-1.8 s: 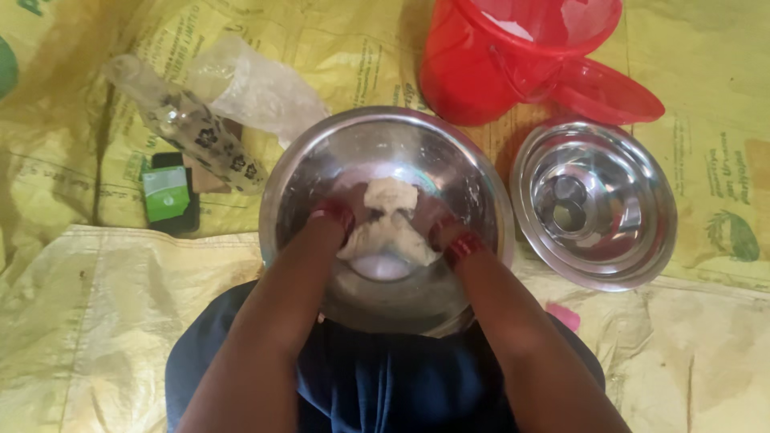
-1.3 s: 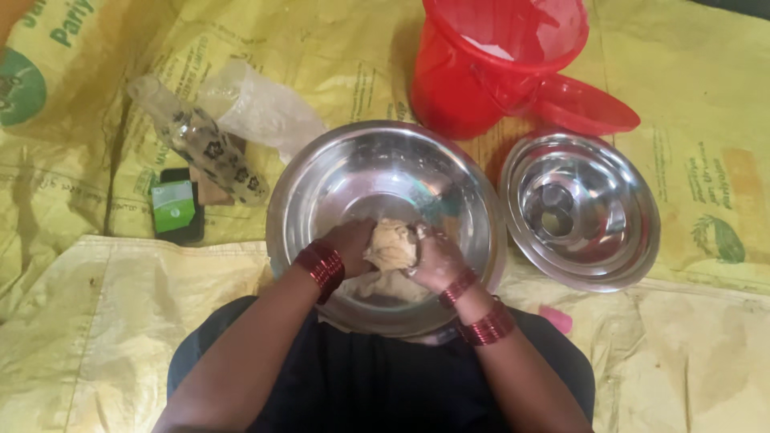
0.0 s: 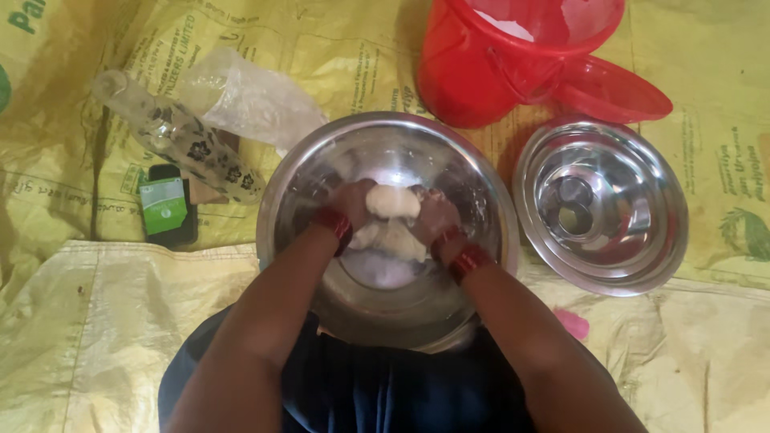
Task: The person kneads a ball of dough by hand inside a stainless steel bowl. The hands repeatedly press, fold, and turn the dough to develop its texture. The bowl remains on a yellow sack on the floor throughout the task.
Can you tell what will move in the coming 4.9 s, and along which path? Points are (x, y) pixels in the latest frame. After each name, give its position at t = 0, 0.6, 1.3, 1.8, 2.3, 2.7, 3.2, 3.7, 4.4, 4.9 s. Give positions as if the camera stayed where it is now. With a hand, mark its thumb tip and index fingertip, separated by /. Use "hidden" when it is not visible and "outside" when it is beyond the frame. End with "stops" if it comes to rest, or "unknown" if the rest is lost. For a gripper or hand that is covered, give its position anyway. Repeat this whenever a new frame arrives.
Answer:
ball of pale dough: (390, 221) (393, 247) (399, 277) (392, 267) (388, 259) (390, 238) (384, 263) (378, 250) (415, 206) (408, 234)
left hand: (383, 215)/(377, 193) (377, 255)/(371, 212) (371, 283)/(373, 271) (345, 326)/(368, 261) (364, 322)/(387, 271) (370, 332)/(385, 287) (371, 276)/(376, 270) (350, 243)/(338, 230) (329, 240)/(339, 211) (365, 252)/(380, 209)
right hand: (401, 219)/(410, 188) (399, 253)/(409, 212) (435, 249)/(440, 251) (402, 261)/(410, 219) (384, 257)/(406, 201) (376, 184)/(399, 175) (383, 261)/(398, 209) (373, 268)/(397, 216) (417, 218)/(427, 189) (385, 279)/(368, 261)

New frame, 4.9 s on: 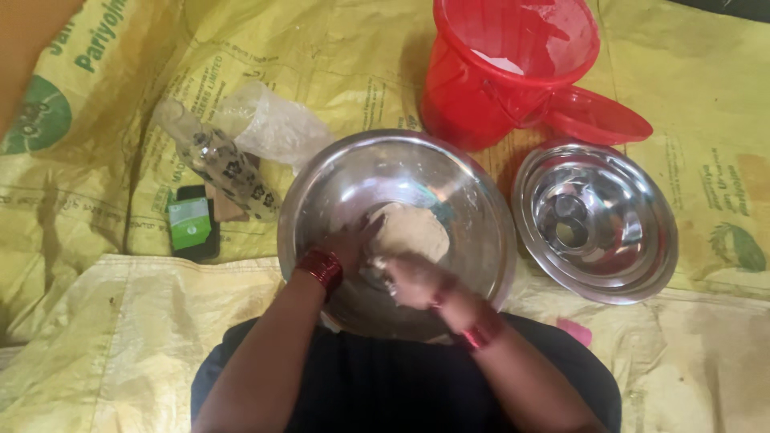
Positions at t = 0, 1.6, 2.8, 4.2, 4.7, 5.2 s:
ball of pale dough: (409, 235) (392, 249) (391, 249) (400, 279) (399, 267) (411, 214)
left hand: (369, 253)/(384, 213) (379, 247)/(380, 235) (383, 252)/(377, 205) (368, 325)/(384, 255) (381, 283)/(387, 244) (392, 239)/(400, 197)
right hand: (389, 275)/(372, 260) (397, 250)/(405, 224) (391, 240)/(403, 202) (400, 315)/(401, 276) (404, 283)/(409, 241) (426, 248)/(424, 211)

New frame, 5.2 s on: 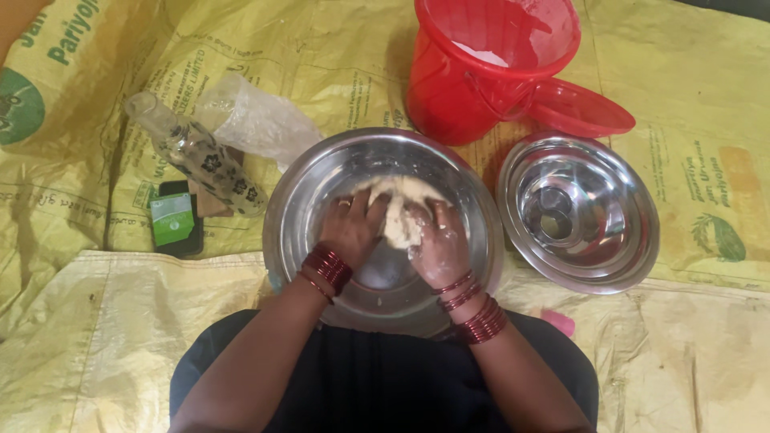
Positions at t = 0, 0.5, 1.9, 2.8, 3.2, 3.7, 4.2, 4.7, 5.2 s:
ball of pale dough: (401, 209) (386, 240) (433, 217) (397, 236) (373, 249) (407, 233) (461, 173) (395, 238) (387, 269)
left hand: (381, 235)/(388, 192) (362, 279)/(364, 266) (322, 223)/(323, 190) (311, 226)/(281, 170) (304, 220)/(272, 172) (303, 219)/(283, 193) (307, 226)/(264, 170) (306, 223)/(263, 166) (304, 226)/(275, 186)
right hand: (416, 244)/(413, 207) (410, 241)/(409, 235) (437, 204)/(455, 198) (423, 184)/(420, 178) (364, 274)/(358, 220) (405, 228)/(429, 207) (408, 244)/(444, 198) (397, 215)/(414, 172) (377, 286)/(367, 246)

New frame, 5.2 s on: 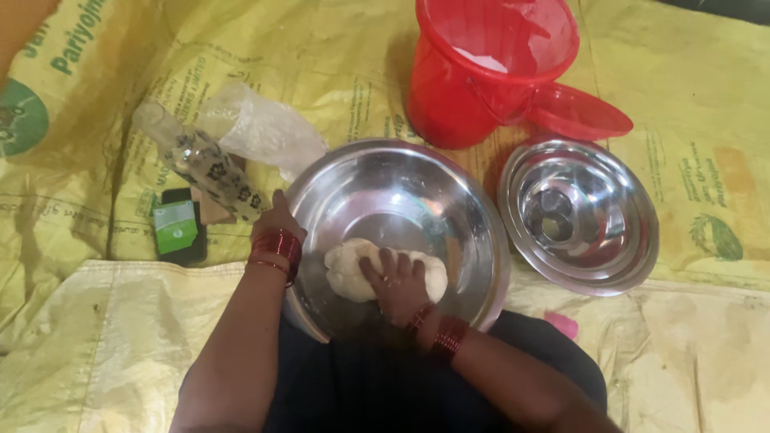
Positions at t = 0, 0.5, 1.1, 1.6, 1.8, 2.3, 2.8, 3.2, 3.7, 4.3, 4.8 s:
ball of pale dough: (385, 272) (454, 208) (382, 237) (373, 239) (373, 248) (377, 239) (370, 265) (380, 262) (374, 240) (387, 235) (384, 251)
left hand: (303, 229)/(274, 190) (305, 227)/(281, 205) (304, 225)/(280, 201) (306, 227)/(279, 203) (303, 227)/(277, 204) (306, 231)/(282, 200) (302, 227)/(282, 204) (293, 216)/(284, 202) (304, 225)/(283, 201) (310, 227)/(282, 200) (363, 223)/(350, 194)
right hand: (375, 289)/(364, 249) (474, 194)/(477, 188) (397, 267)/(394, 255) (383, 220)/(392, 210) (375, 252)/(394, 217) (384, 231)/(401, 209) (364, 316)/(383, 259) (326, 282)/(316, 231) (350, 226)/(355, 198) (388, 265)/(378, 223) (380, 228)/(368, 219)

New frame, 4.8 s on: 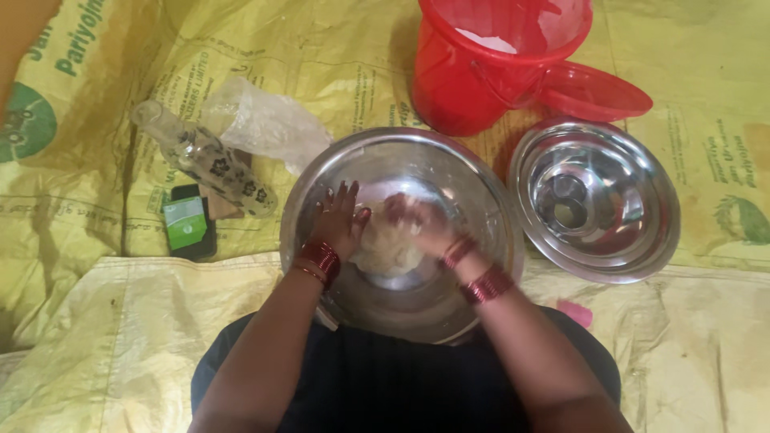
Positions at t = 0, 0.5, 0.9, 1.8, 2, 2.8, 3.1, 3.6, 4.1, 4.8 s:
ball of pale dough: (389, 241) (390, 252) (388, 220) (392, 262) (393, 258) (379, 258) (387, 254) (388, 253) (385, 261) (393, 230)
left hand: (366, 214)/(353, 185) (394, 299)/(390, 233) (379, 215)/(377, 182) (362, 320)/(383, 257) (380, 295)/(386, 267) (370, 275)/(371, 227) (378, 249)/(366, 227) (376, 247)/(368, 226) (374, 243)/(368, 239) (363, 292)/(380, 238)
right hand: (384, 217)/(371, 209) (401, 284)/(398, 216) (394, 213)/(397, 186) (423, 320)/(397, 258) (425, 291)/(415, 262) (381, 275)/(392, 232) (391, 250)/(405, 227) (395, 249)/(408, 231) (402, 239)/(406, 223) (422, 278)/(400, 246)

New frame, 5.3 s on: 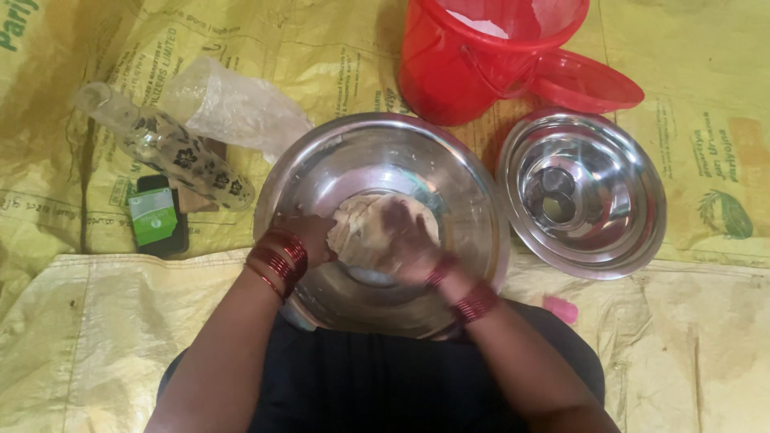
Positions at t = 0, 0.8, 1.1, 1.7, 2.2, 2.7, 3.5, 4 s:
ball of pale dough: (379, 233) (379, 238) (365, 237) (348, 231) (353, 230) (357, 231) (369, 230) (364, 222)
left hand: (334, 258)/(332, 224) (341, 252)/(372, 219) (377, 246)/(414, 223) (365, 241)/(378, 213) (370, 238)/(382, 216) (378, 250)/(389, 227) (359, 211)/(374, 199) (339, 215)/(364, 180)
right hand: (375, 256)/(387, 195) (469, 194)/(459, 189) (445, 226)/(432, 220) (421, 246)/(404, 220) (437, 229)/(416, 211) (431, 240)/(403, 230) (442, 208)/(433, 187) (391, 236)/(376, 194)

